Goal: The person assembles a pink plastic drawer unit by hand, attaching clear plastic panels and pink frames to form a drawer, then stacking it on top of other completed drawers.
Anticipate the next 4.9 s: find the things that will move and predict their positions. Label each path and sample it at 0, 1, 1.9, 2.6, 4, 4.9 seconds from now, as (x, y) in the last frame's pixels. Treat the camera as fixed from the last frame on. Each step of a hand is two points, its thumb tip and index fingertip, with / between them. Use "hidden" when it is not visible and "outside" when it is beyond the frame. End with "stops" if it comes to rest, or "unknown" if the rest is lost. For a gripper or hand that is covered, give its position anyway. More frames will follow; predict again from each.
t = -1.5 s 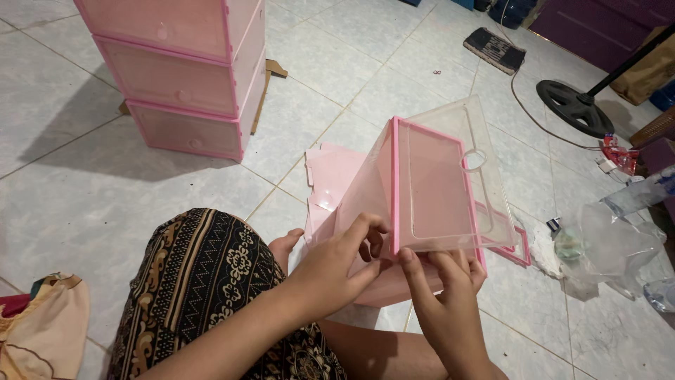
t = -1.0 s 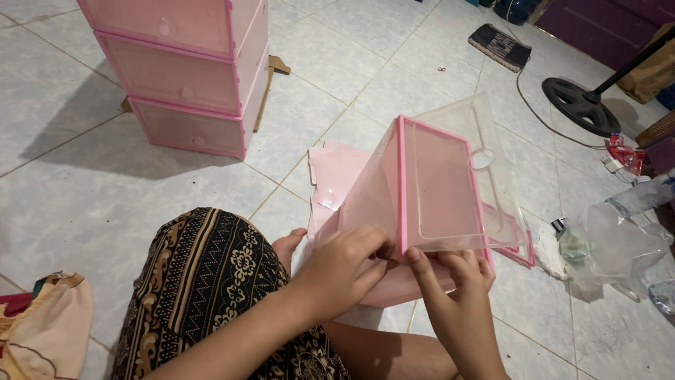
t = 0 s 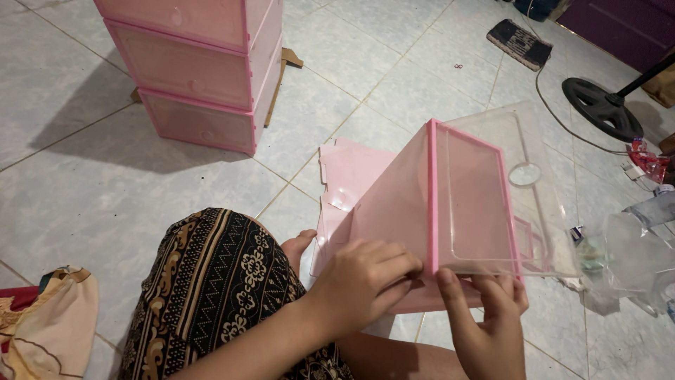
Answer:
pink plastic drawer box with clear hinged door: (443, 211) (439, 211) (453, 217) (454, 229) (442, 221) (438, 226)
left hand: (411, 287)/(413, 273) (410, 290)/(407, 276) (415, 280)/(439, 264) (414, 262)/(439, 233) (415, 285)/(446, 258) (427, 290)/(464, 263)
right hand: (442, 280)/(448, 273) (439, 286)/(444, 281) (450, 291)/(453, 273) (442, 292)/(452, 277) (445, 301)/(473, 287) (458, 292)/(480, 275)

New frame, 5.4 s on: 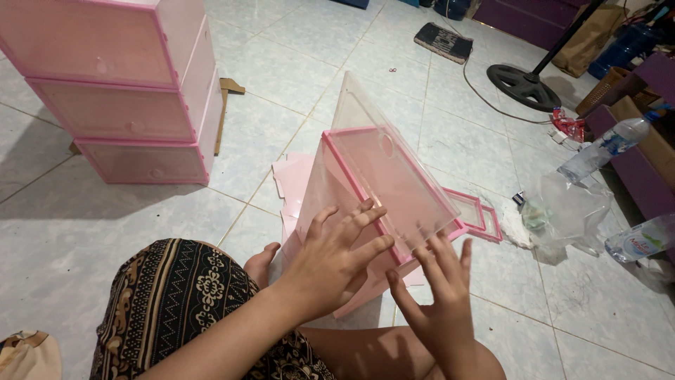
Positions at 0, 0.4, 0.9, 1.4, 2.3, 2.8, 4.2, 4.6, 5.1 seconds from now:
pink plastic drawer box with clear hinged door: (371, 209) (374, 206) (375, 205) (381, 216) (380, 208) (369, 213) (379, 205) (386, 203) (375, 199)
left hand: (362, 266)/(390, 239) (388, 277)/(381, 232) (369, 299)/(382, 264) (351, 270)/(359, 241) (358, 239)/(339, 183) (328, 222)/(340, 168) (412, 295)/(406, 260) (362, 244)/(367, 238) (394, 248)/(391, 237)
right hand: (391, 274)/(410, 244) (397, 280)/(424, 239) (418, 296)/(405, 248) (397, 308)/(382, 261) (373, 289)/(363, 266) (412, 240)/(405, 216) (438, 264)/(435, 231) (421, 269)/(418, 235) (395, 274)/(423, 241)

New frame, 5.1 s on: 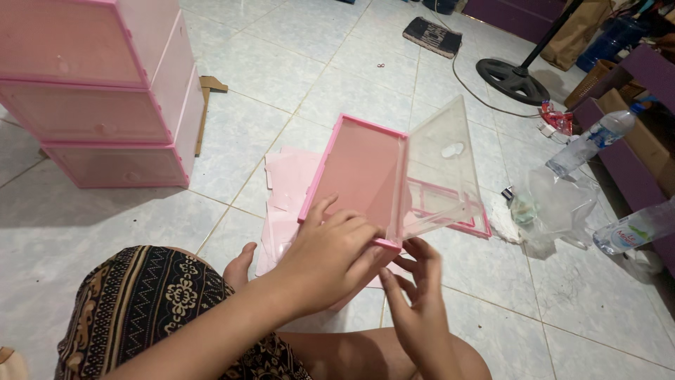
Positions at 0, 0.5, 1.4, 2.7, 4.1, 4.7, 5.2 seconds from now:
pink plastic drawer box with clear hinged door: (361, 201) (367, 201) (368, 200) stops
right hand: (384, 277)/(412, 243) (361, 269)/(391, 220) (364, 264)/(381, 229) (390, 270)/(395, 262) (391, 270)/(394, 262) (394, 268)/(398, 258) (399, 266)/(404, 258)

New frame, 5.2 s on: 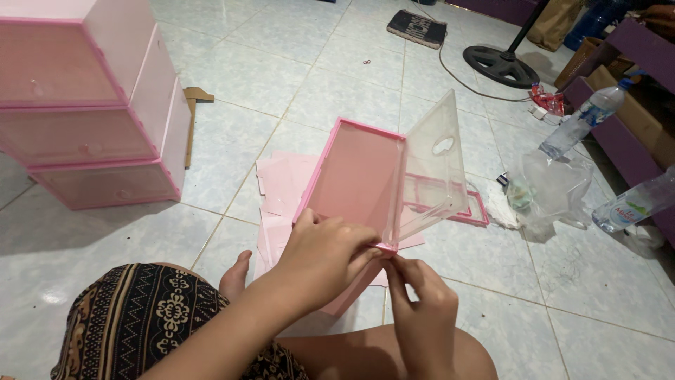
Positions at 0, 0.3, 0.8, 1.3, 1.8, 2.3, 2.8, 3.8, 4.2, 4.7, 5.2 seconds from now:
pink plastic drawer box with clear hinged door: (356, 201) (353, 201) (348, 206) (347, 213) (346, 213) (344, 209) (345, 198) (342, 198) (343, 196) (339, 204) (338, 206)
left hand: (377, 253)/(372, 249) (366, 261)/(360, 249) (339, 254)/(337, 248) (324, 254)/(326, 244) (326, 256)/(325, 243) (360, 255)/(354, 248) (360, 251)/(354, 248) (365, 253)/(360, 251) (368, 256)/(360, 250) (372, 258)/(361, 252) (374, 259)/(360, 250)
right hand: (388, 266)/(393, 258) (398, 266)/(416, 260) (385, 268)/(369, 237) (395, 269)/(360, 234) (382, 271)/(364, 240) (365, 265)/(372, 264) (366, 274)/(377, 253) (368, 270)/(378, 252) (368, 271)/(375, 252) (372, 279)/(377, 272) (375, 278)/(380, 268)

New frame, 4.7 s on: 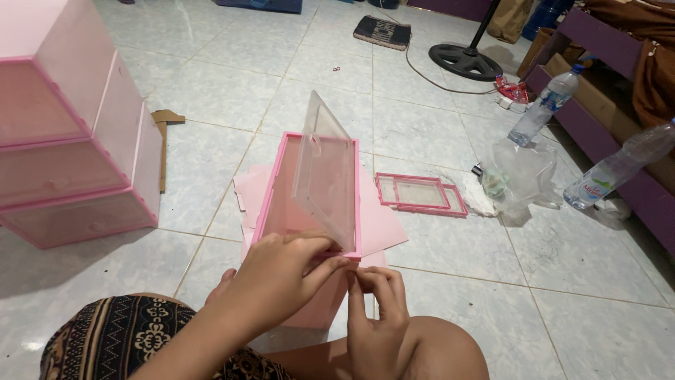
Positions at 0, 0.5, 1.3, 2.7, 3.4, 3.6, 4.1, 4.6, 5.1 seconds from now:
pink plastic drawer box with clear hinged door: (311, 211) (310, 213) (314, 213) (320, 218) (319, 205) (321, 208) (323, 208) (321, 208) (304, 225)
left hand: (348, 261)/(337, 256) (350, 262)/(337, 254) (341, 277)/(334, 266) (299, 241)/(293, 233) (319, 248)/(299, 236) (317, 258)/(298, 233) (317, 258)/(298, 232) (288, 256)/(279, 225) (256, 231)/(238, 222)
right hand: (353, 281)/(357, 273) (356, 279)/(360, 269) (342, 264)/(372, 230) (333, 262)/(333, 246) (365, 254)/(367, 228) (367, 257)/(368, 226) (347, 257)/(331, 224) (303, 262)/(293, 227) (359, 259)/(344, 228)

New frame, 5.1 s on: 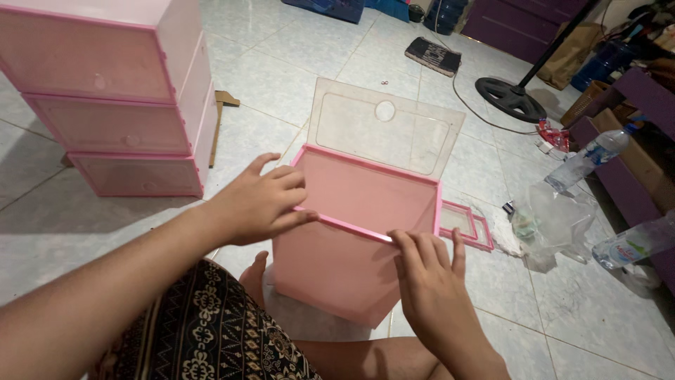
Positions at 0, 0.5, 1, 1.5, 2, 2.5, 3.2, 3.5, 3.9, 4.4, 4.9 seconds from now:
pink plastic drawer box with clear hinged door: (359, 222) (356, 221) (376, 217) (369, 213) (355, 205) (357, 204) (356, 207) stops
left hand: (314, 218)/(295, 207) (315, 227)/(316, 216) (391, 290)/(376, 239) (350, 273)/(354, 254) (367, 266)/(359, 243) (361, 263)/(361, 250) (361, 249)/(360, 246) (362, 247)/(362, 248) (364, 252)/(363, 249) (361, 251)/(367, 249) (366, 254)/(373, 252)
right hand: (405, 265)/(397, 232) (395, 272)/(385, 242) (433, 284)/(428, 248) (399, 296)/(398, 262) (371, 276)/(374, 264) (368, 270)/(373, 263) (376, 266)/(376, 266) (376, 264)/(376, 265) (378, 268)/(379, 265) (379, 272)/(384, 263) (386, 269)/(389, 261)

